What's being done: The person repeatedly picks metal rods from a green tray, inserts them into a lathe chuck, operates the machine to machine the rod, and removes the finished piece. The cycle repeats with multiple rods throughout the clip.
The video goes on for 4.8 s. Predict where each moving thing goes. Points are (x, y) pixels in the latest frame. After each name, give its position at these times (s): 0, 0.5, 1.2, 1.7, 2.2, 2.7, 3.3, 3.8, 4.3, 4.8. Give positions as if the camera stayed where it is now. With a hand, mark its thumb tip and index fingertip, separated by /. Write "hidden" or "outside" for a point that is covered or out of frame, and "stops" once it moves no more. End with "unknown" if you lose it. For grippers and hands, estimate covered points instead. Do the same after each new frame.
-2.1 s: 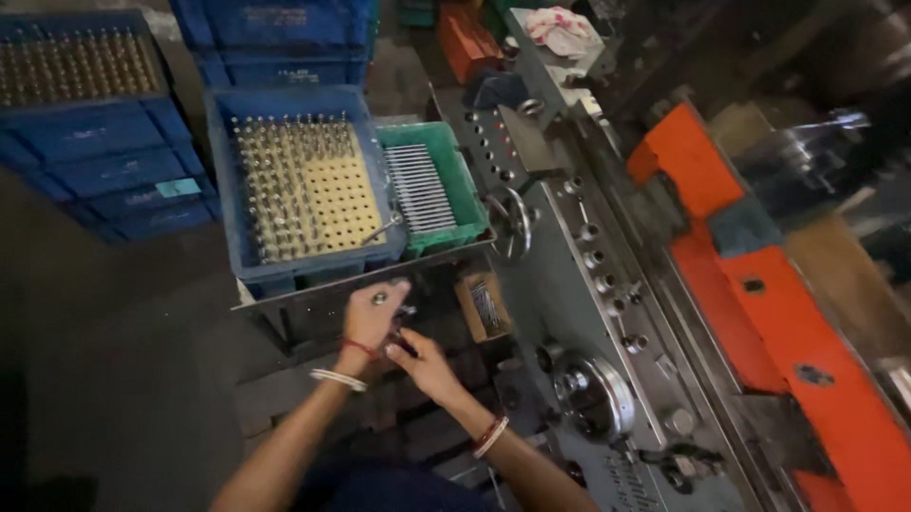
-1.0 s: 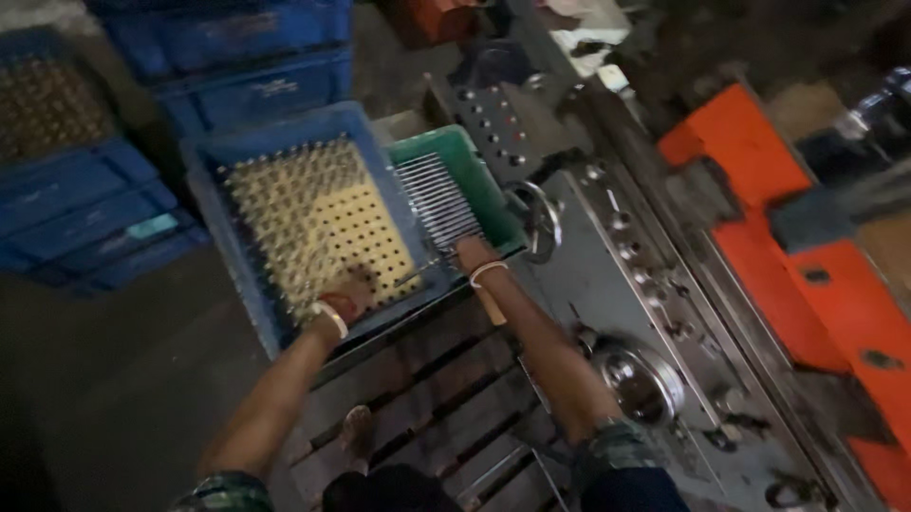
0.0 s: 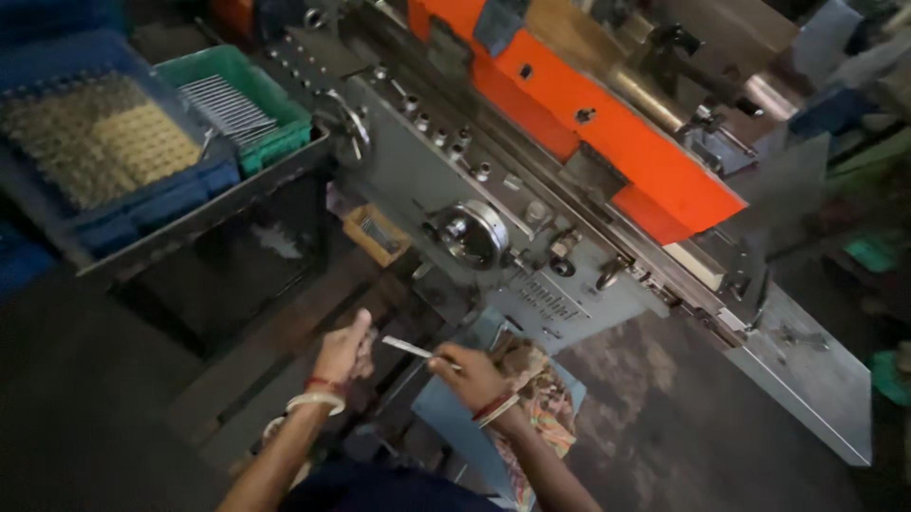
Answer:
shiny steel rod: (416, 351) (408, 383) (444, 403) (445, 402) (453, 383) hidden hidden (426, 446) (422, 445) (421, 439)
small metal clamping tool: (318, 302) (391, 347) (402, 381) (419, 374) (427, 357) (401, 404) (387, 420) stops
left hand: (372, 305)/(371, 338) (390, 335)/(403, 344) (428, 368)/(417, 387) (449, 370)/(432, 397) (461, 351)/(442, 375) (435, 393)/(419, 410) (429, 407)/(409, 423) (426, 413)/(407, 432) stops
right hand: (429, 362)/(437, 364) (418, 399)/(429, 393) (458, 422)/(456, 410) (462, 425)/(467, 417) (462, 394)/(478, 430) (453, 416)/(458, 450) (410, 437)/(416, 463) (413, 442)/(410, 458) (408, 441)/(410, 460) (406, 436)/(419, 460)

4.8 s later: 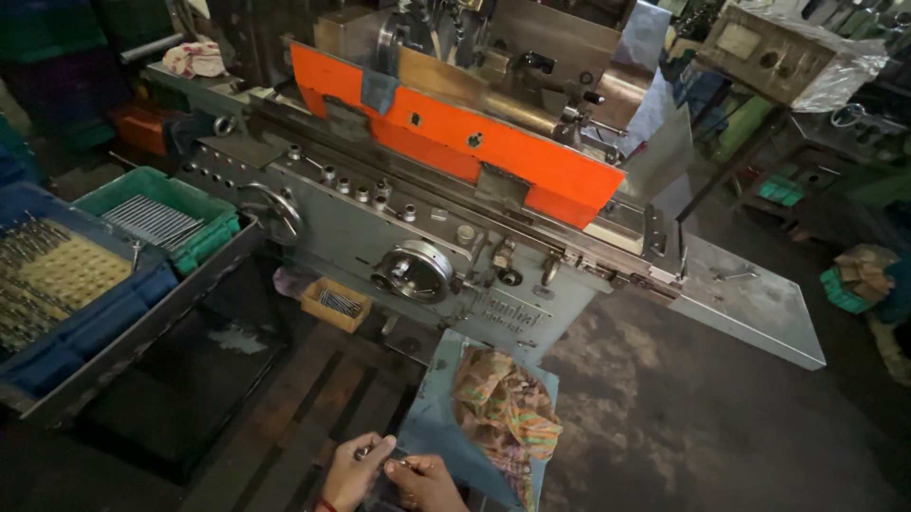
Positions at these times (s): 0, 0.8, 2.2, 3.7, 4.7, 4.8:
shiny steel rod: (400, 461) (403, 455) (412, 453) (421, 438) (386, 398) (377, 395)
small metal clamping tool: (362, 452) (369, 446) (379, 445) (388, 431) (353, 391) (344, 387)
left hand: (394, 435)/(384, 459) (401, 427)/(395, 448) (408, 430)/(399, 452) (415, 418)/(410, 438) (382, 380)/(372, 400) (373, 377)/(365, 396)
right hand: (385, 463)/(403, 480) (389, 455)/(402, 473) (400, 454)/(416, 472) (413, 441)/(427, 458) (378, 400)/(386, 416) (370, 397)/(377, 414)

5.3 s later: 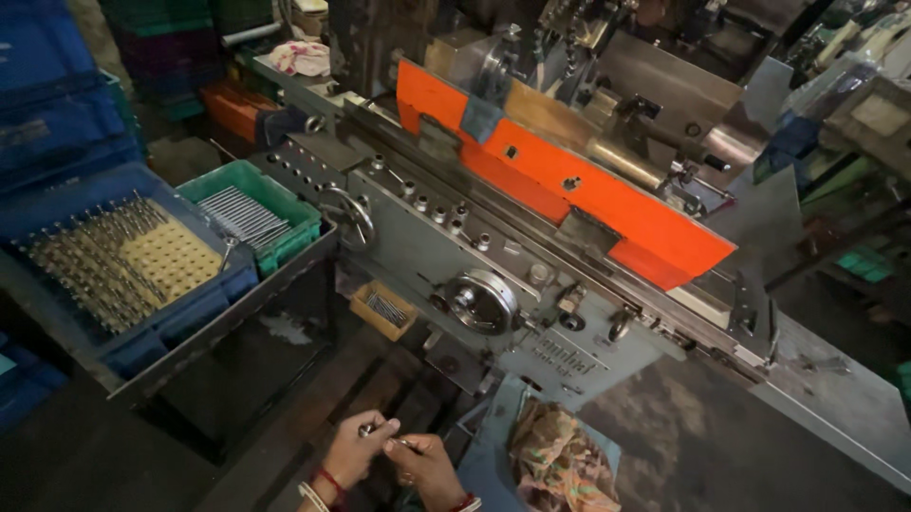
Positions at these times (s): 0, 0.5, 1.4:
shiny steel rod: (401, 441) (415, 433) (432, 443)
small metal clamping tool: (366, 430) (376, 423) (395, 432)
left hand: (395, 422)/(384, 441) (405, 413)/(393, 430) (424, 425)/(414, 440)
right hand: (390, 445)/(397, 462) (402, 434)/(414, 453) (417, 445)/(428, 463)

